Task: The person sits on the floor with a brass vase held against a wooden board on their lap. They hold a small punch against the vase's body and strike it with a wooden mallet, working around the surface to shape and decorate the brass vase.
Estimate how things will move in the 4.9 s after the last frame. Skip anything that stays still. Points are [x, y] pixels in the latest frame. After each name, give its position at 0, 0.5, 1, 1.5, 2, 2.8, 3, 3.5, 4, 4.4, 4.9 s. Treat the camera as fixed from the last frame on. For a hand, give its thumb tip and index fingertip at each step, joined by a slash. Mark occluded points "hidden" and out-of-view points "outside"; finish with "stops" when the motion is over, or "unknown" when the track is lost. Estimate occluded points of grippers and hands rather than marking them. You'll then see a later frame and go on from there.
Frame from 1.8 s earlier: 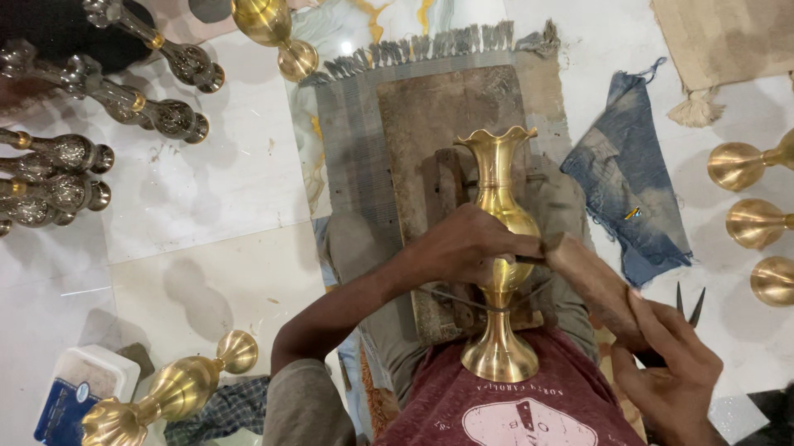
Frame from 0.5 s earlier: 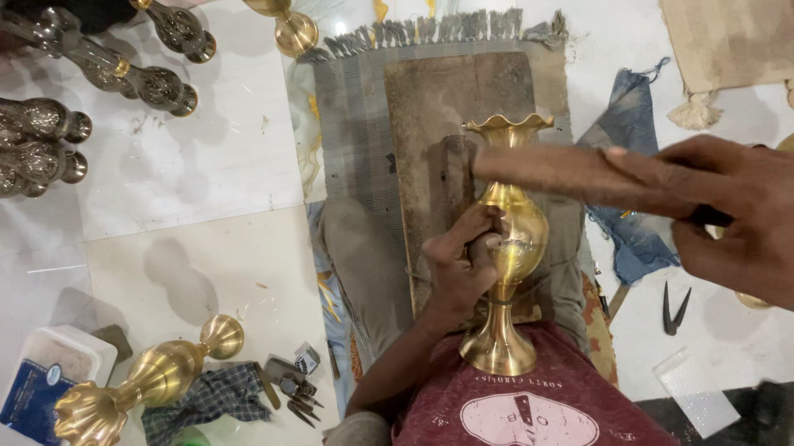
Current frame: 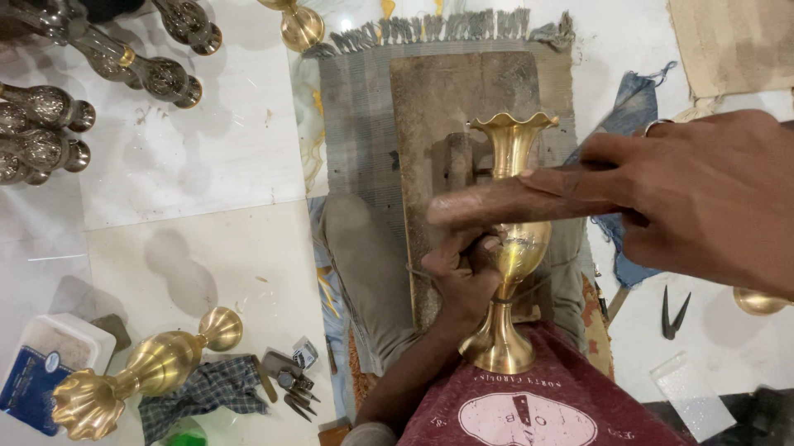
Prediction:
wooden mallet stick: [583, 192] [600, 176] [647, 200] [641, 207] [634, 234] [639, 240] [658, 229] [605, 246] [540, 376] [530, 376] [604, 274]
small metal punch: [484, 238] [503, 225] [517, 222] [516, 224] [529, 230] [531, 237] [523, 242] [463, 233] [413, 225] [435, 218] [490, 181]
left hand: [488, 240]/[488, 217] [496, 253]/[504, 222] [504, 245]/[518, 211] [501, 246]/[517, 213] [501, 257]/[525, 215] [498, 265]/[523, 226] [501, 267]/[522, 229] [486, 268]/[502, 245] [425, 233]/[406, 214] [449, 231]/[436, 207] [496, 202]/[493, 166]
right hand: [650, 209]/[547, 177] [637, 212]/[577, 120] [658, 253]/[659, 159] [656, 248]/[648, 166] [648, 275]/[650, 204] [648, 272]/[646, 202] [650, 265]/[656, 194] [668, 285]/[612, 226] [544, 395]/[522, 339] [543, 393]/[527, 343] [571, 283]/[572, 264]

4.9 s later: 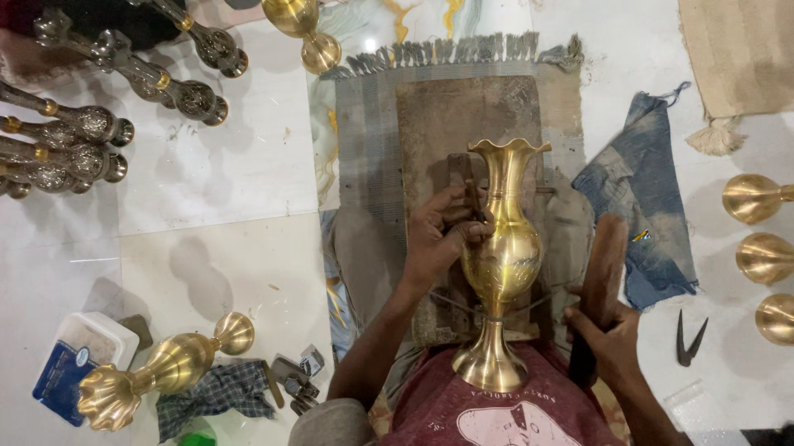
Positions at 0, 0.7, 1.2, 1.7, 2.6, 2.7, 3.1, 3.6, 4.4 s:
wooden mallet stick: [598, 297] [604, 212] [544, 142] [569, 156] [605, 189] [628, 162] [623, 238] [625, 246] [565, 170]
small metal punch: [476, 203] [485, 212] [462, 213] [467, 207] [488, 214] [492, 216] [499, 227] [489, 222] [469, 214]
left hand: [482, 224]/[480, 190] [475, 225]/[492, 192] [462, 230]/[465, 204] [473, 223]/[472, 195] [474, 234]/[490, 199] [471, 239]/[490, 199] [472, 236]/[507, 213] [473, 230]/[496, 205] [468, 230]/[471, 203]
right hand: [564, 306]/[566, 286] [628, 257]/[610, 187] [591, 165]/[540, 113] [603, 181]/[547, 138] [656, 220]/[603, 163] [635, 215]/[614, 130] [650, 292]/[636, 215] [628, 293]/[636, 221] [595, 193]/[542, 145]

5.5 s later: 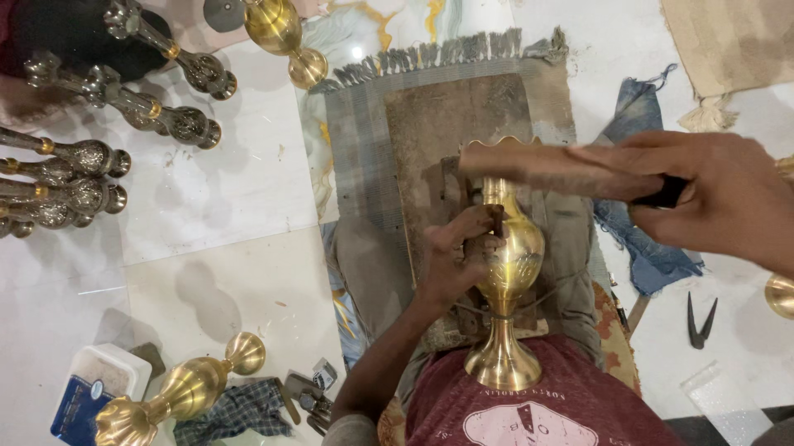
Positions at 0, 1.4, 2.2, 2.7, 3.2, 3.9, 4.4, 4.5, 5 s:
wooden mallet stick: [589, 176] [632, 259] [589, 194] [597, 167] [610, 180] [625, 299] [602, 334] [605, 320] [632, 224]
small metal punch: [496, 223] [502, 236] [474, 232] [489, 232] [502, 234] [537, 252] [532, 256] [516, 246] [504, 241]
left hand: [493, 256]/[495, 214] [493, 247]/[507, 221] [480, 243]/[483, 231] [483, 241]/[489, 234] [502, 236]/[508, 224] [517, 271]/[546, 245] [513, 260]/[540, 250] [507, 249]/[527, 236] [503, 254]/[509, 233]
right hand: [653, 209]/[593, 150] [627, 290]/[649, 233] [643, 220]/[567, 178] [662, 189]/[579, 160] [635, 221]/[592, 144] [633, 334]/[639, 282] [590, 349]/[620, 326] [587, 340]/[621, 306] [653, 257]/[600, 203]

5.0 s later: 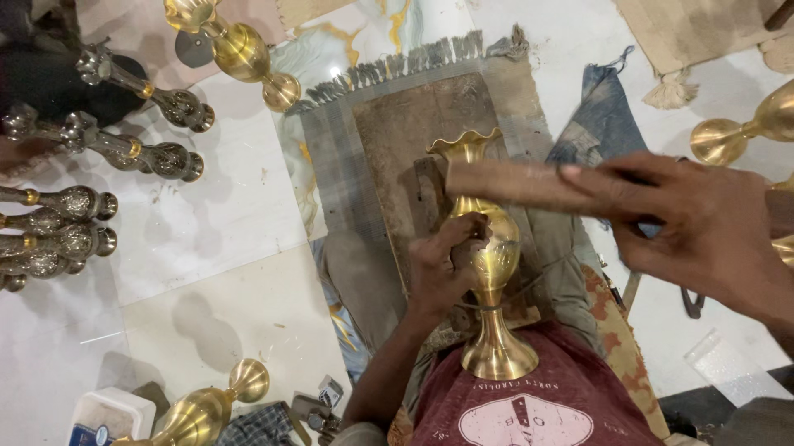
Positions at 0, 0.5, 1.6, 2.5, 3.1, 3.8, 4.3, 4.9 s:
wooden mallet stick: [595, 195] [558, 191] [602, 185] [609, 327] [619, 235] [571, 199] [581, 192] [612, 240]
small metal punch: [479, 229] [464, 227] [498, 227] [536, 271] [497, 235] [474, 237] [495, 231] [525, 237]
left hand: [480, 242]/[482, 220] [462, 239]/[470, 223] [492, 256]/[498, 219] [511, 277]/[546, 258] [490, 251]/[502, 225] [477, 242]/[479, 229] [482, 243]/[497, 222] [519, 261]/[528, 229]
right hand: [621, 225]/[561, 179] [575, 212]/[505, 170] [623, 234]/[586, 177] [596, 326]/[617, 312] [625, 261]/[609, 207] [584, 227]/[545, 182] [596, 225]/[545, 170] [625, 276]/[625, 216]

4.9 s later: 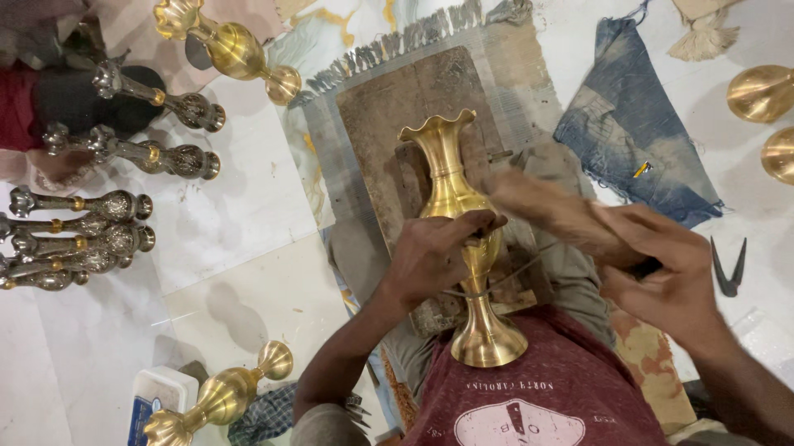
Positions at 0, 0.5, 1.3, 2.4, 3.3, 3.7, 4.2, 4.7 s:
wooden mallet stick: [583, 227] [572, 292] [559, 202] [581, 229] [545, 342] [521, 378] [562, 281] [505, 169]
small metal punch: [490, 227] [510, 261] [434, 240] [455, 245] [424, 280] [408, 298] [429, 200] [433, 206]
left hand: [486, 252]/[491, 219] [493, 270]/[518, 249] [437, 251]/[435, 231] [454, 252]/[456, 234] outside/[542, 438] [410, 302]/[379, 275] [441, 218]/[423, 182] [433, 227]/[420, 190]
right hand: [601, 265]/[593, 199] [576, 322]/[597, 281] [578, 240]/[495, 199] [610, 263]/[575, 206] [531, 346]/[524, 317] [527, 369]/[508, 341] [553, 306]/[551, 270] [543, 211]/[506, 153]

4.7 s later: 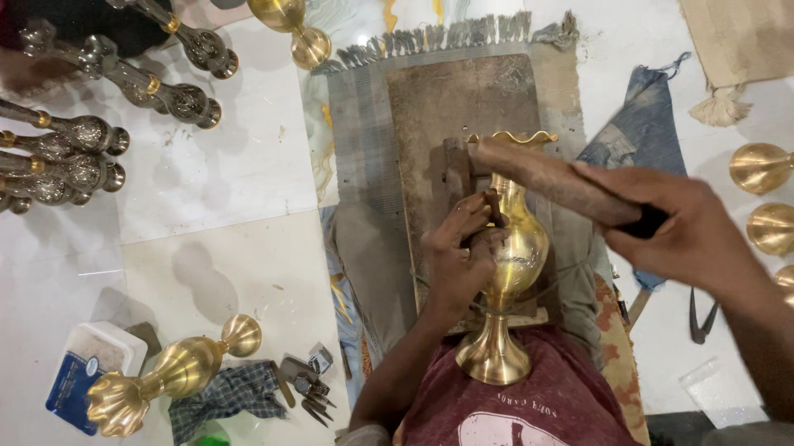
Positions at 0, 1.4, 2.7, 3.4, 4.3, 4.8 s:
wooden mallet stick: [577, 190] [653, 260] [624, 268] [625, 187] [576, 165] [600, 208]
small metal punch: [494, 211] [535, 232] [529, 223] [508, 214] [475, 227] [495, 224]
left hand: [488, 232]/[484, 192] [511, 245]/[544, 220] [506, 232]/[538, 209] [486, 227]/[510, 193] [470, 235]/[474, 223] [488, 237]/[494, 207]
right hand: [606, 239]/[584, 174] [670, 302]/[675, 233] [612, 308]/[641, 257] [669, 247]/[631, 171] [644, 190]/[557, 157] [654, 245]/[610, 172]

